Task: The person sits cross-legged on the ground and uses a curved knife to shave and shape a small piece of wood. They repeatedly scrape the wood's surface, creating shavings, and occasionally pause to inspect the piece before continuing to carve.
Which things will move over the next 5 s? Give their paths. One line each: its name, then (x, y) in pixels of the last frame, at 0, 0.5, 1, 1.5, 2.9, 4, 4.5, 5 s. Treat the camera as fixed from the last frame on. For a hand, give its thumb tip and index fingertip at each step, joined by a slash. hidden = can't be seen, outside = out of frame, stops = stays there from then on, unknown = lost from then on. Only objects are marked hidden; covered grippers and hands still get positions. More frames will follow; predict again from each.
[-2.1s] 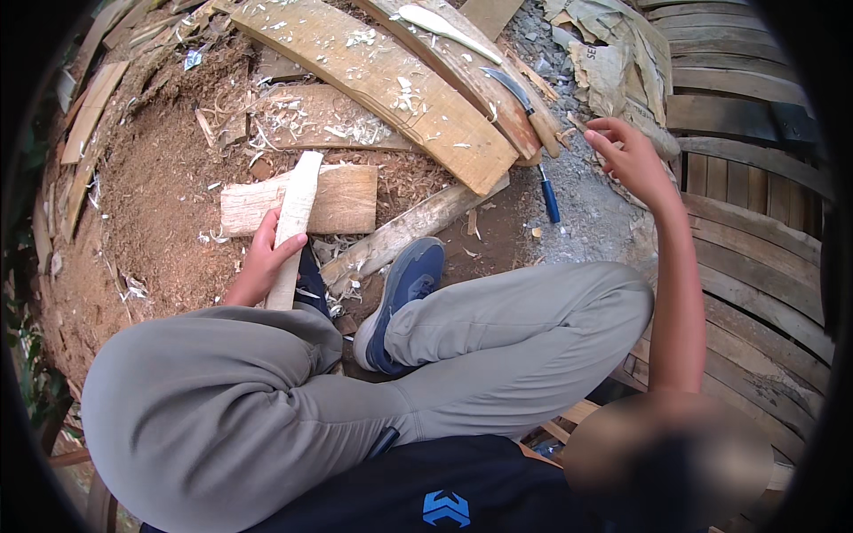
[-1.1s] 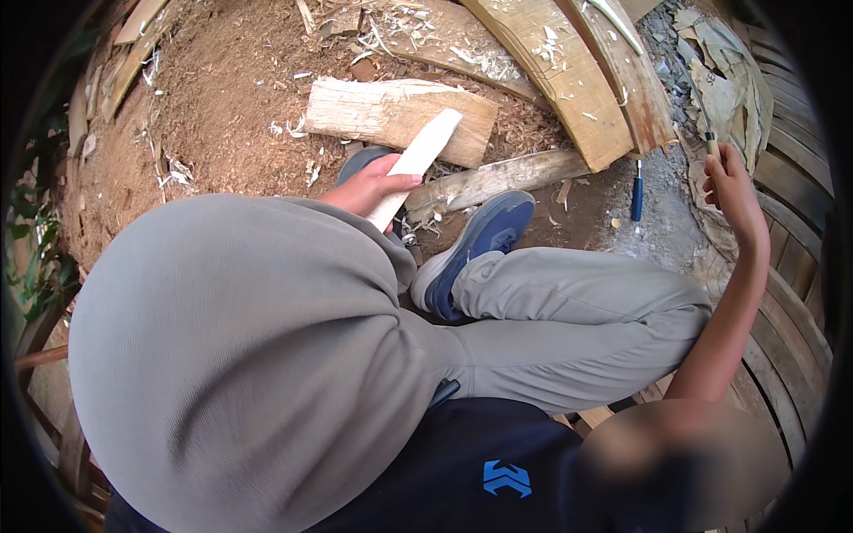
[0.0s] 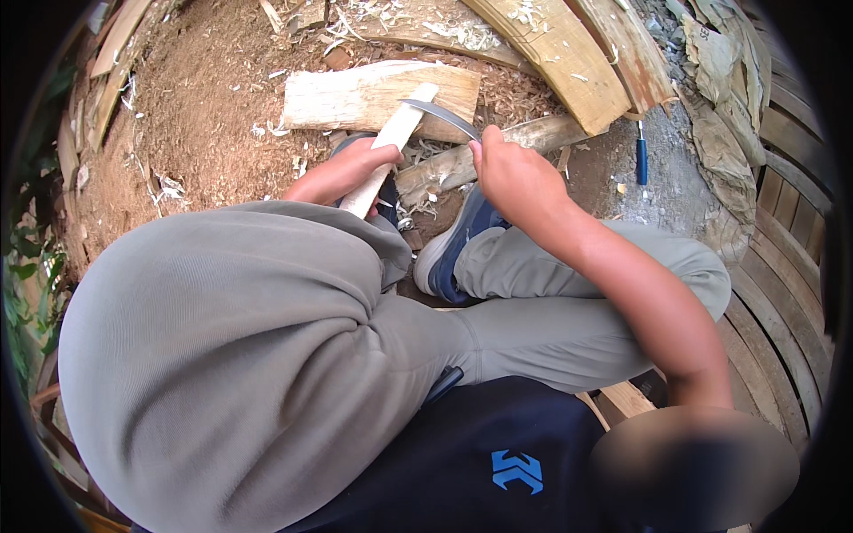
small pale tapered wood piece: (389, 147) (384, 140) (386, 138) (381, 139) (376, 149) (390, 151) (386, 143) (364, 124)
curved carving knife: (468, 129) (444, 108) (434, 101) (437, 93) (429, 103) (440, 104) (427, 91) (457, 88)
left hand: (409, 162)/(396, 166) (398, 160)/(386, 172) (393, 165)/(384, 177) (393, 163)/(383, 175) (385, 158)/(386, 165) (408, 172)/(397, 168) (407, 164)/(396, 158) (371, 101)/(390, 92)
right hand: (475, 146)/(497, 154) (449, 126)/(470, 133) (441, 112)/(461, 120) (448, 111)/(465, 117) (431, 115)/(451, 120) (458, 126)/(467, 126) (439, 119)/(454, 114) (466, 96)/(475, 102)

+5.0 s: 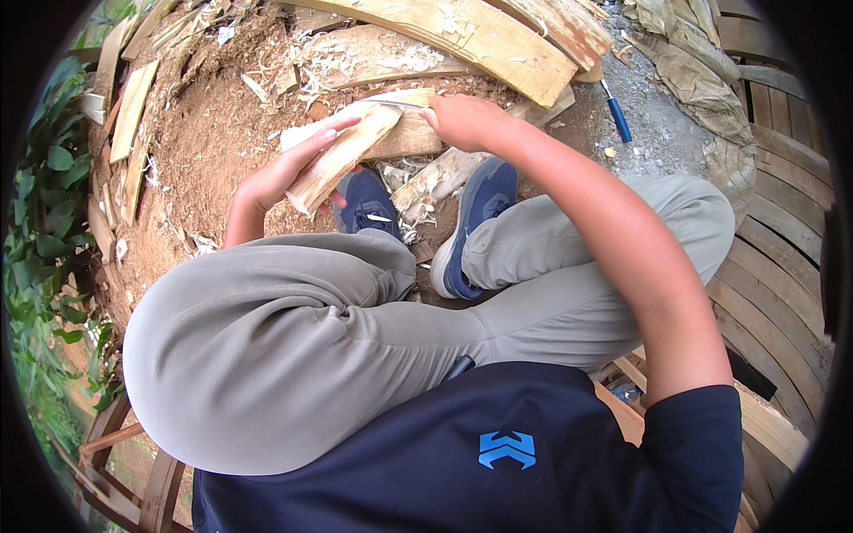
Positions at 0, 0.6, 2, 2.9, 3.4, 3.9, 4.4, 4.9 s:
small pale tapered wood piece: (343, 157) (355, 152) (389, 178) (387, 176) (386, 177) (386, 175) (386, 168) (384, 168)
curved carving knife: (420, 108) (431, 128) (420, 121) (436, 130) (463, 145) (448, 147) (451, 144) (422, 130)
left hand: (339, 137)/(359, 127) (313, 104)/(361, 134) (399, 174)/(401, 160) (392, 173)/(401, 161) (389, 172)/(397, 161) (384, 171)/(391, 156) (379, 171)/(385, 158) (378, 170)/(383, 159)
right hand: (425, 112)/(440, 115) (436, 133)/(450, 140) (450, 134)/(460, 129) (449, 135)/(468, 144) (474, 152)/(494, 158) (469, 166)/(475, 166) (475, 174)/(473, 164) (452, 177)/(446, 158)

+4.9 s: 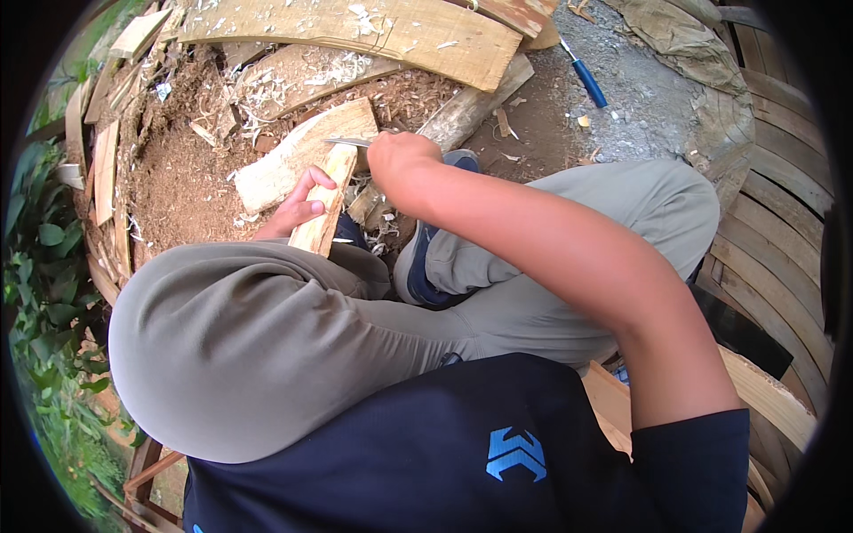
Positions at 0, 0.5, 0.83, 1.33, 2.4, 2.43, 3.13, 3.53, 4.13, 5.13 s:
curved carving knife: (367, 143) (407, 173) (385, 169) (379, 149) (401, 160) (396, 158) (407, 170) (404, 149) (410, 148) (375, 155)
right hand: (406, 185)/(398, 165) (413, 185)/(434, 187) (405, 190)/(410, 185) (394, 176)/(398, 169) (431, 185)/(429, 182) (428, 185)/(426, 182) (408, 178)/(436, 178) (402, 158)/(427, 157) (421, 161)/(423, 150) (400, 170)/(388, 153)

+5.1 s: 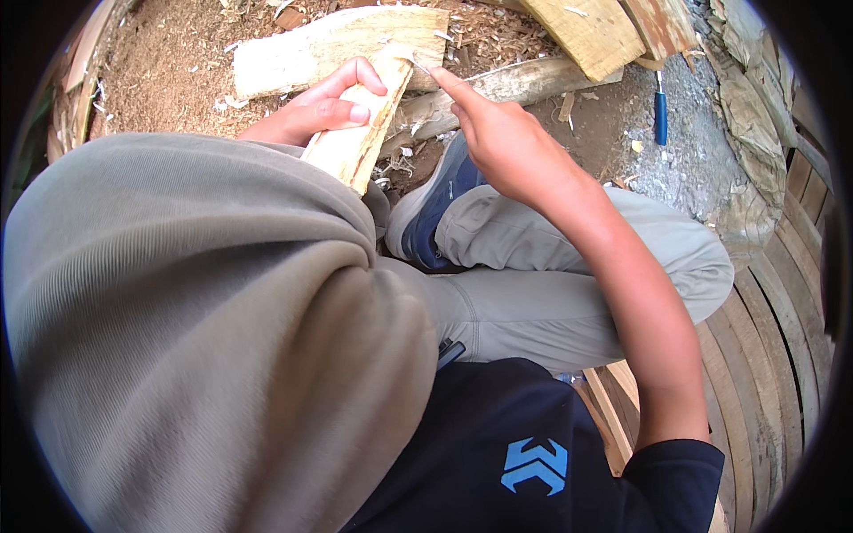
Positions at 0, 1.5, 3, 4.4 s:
small pale tapered wood piece: (361, 121) (360, 122) (363, 104) (353, 112)
curved carving knife: (437, 79) (431, 72) (422, 56) (402, 54)
left hand: (362, 110)/(382, 92) (372, 103)/(378, 94) (363, 95)/(373, 81) (363, 93)/(374, 86)
right hand: (464, 110)/(451, 84) (488, 107)/(449, 74) (443, 82)/(425, 67) (450, 78)/(420, 57)

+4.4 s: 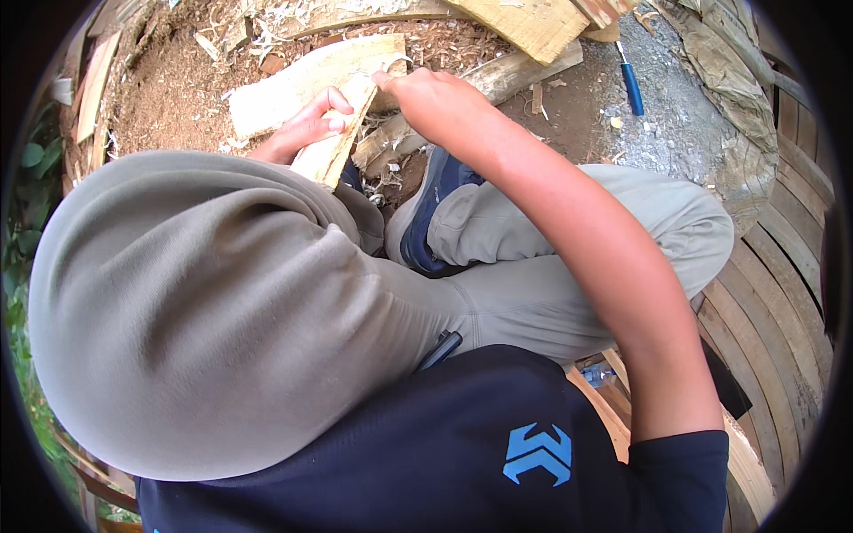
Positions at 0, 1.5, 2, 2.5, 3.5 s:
curved carving knife: (376, 79) (395, 79) (382, 78) (405, 72) (387, 75)
left hand: (342, 116)/(354, 109) (348, 120)/(361, 112) (352, 118)/(363, 112) (348, 111)/(361, 104) (347, 108)/(379, 101)
right hand: (420, 92)/(393, 78) (450, 75)/(410, 71) (430, 82)/(399, 76) (449, 72)/(412, 66) (423, 74)/(398, 75)

